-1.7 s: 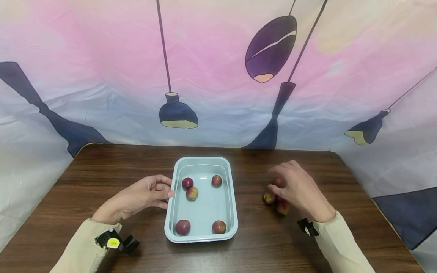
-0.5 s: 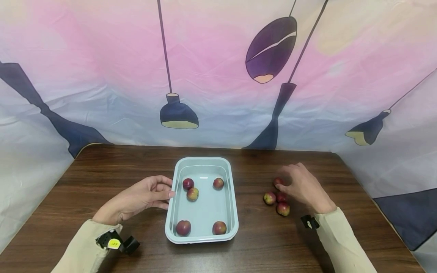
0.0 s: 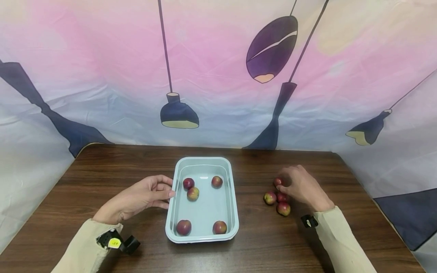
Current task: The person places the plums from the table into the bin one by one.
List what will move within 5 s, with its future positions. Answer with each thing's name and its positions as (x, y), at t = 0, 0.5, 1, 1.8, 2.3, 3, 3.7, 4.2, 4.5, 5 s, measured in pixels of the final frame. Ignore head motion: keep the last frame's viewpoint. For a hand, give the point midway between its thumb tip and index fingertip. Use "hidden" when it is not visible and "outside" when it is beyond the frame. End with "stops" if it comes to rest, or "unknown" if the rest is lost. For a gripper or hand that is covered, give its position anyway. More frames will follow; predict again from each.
small red plum: (279, 183) (279, 183) (279, 182) (279, 180) (275, 179) (272, 179) (268, 180) (265, 183) (263, 185) (257, 191)
right hand: (273, 184) (273, 184) (273, 184) (272, 182) (268, 181) (264, 181) (260, 184) (259, 188) (256, 190) (247, 193)

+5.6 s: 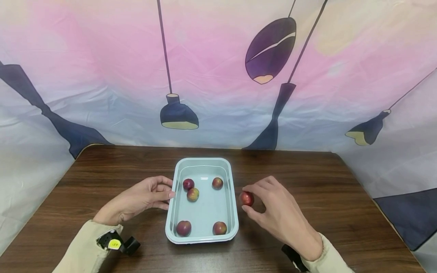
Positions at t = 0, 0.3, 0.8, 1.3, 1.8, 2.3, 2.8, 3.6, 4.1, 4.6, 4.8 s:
small red plum: (247, 199) (242, 203) (236, 207) (230, 213) (228, 218) (197, 177) stops
right hand: (239, 200) (233, 204) (228, 210) (221, 217) (218, 223) (219, 220) (227, 211) (237, 198) (243, 192) (249, 186) (252, 184)

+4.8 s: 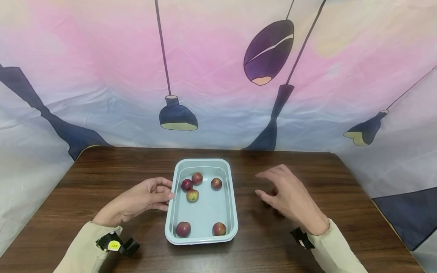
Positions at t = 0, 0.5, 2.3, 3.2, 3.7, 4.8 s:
right hand: (252, 185) (256, 181) (271, 182) (272, 188) stops

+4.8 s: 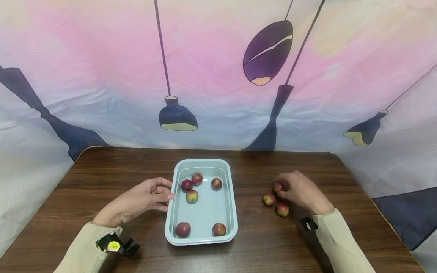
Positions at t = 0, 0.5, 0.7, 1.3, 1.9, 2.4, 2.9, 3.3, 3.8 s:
red plum with a yellow patch: (279, 187) (277, 186) (276, 185) (273, 185) (270, 185) (268, 185) (263, 187) (258, 189) (251, 193)
right hand: (272, 190) (272, 190) (270, 189) (267, 190) (263, 189) (260, 189) (255, 190) (249, 190) (242, 193)

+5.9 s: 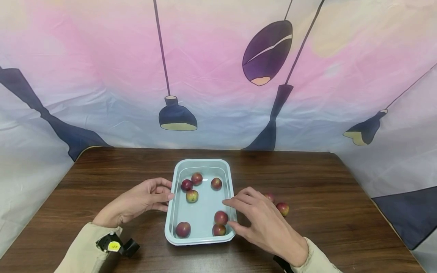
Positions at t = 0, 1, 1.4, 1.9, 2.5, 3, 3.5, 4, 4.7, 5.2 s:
right hand: (220, 215) (235, 203) (241, 200) (247, 196) (256, 195) (261, 196) stops

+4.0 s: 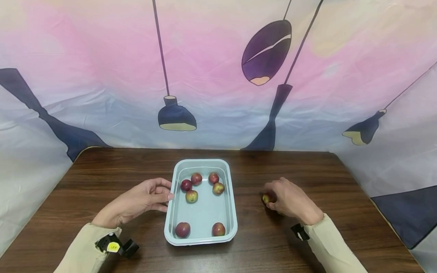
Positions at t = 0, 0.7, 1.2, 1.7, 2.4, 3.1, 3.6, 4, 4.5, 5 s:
yellow and red plum: (268, 199) (268, 198) (267, 196) (265, 195) (261, 194) (258, 195) (255, 196) (251, 197) (246, 200) (239, 205)
right hand: (261, 199) (263, 201) (261, 198) (259, 197) (254, 196) (250, 196) (246, 197) (241, 198) (237, 202) (229, 207)

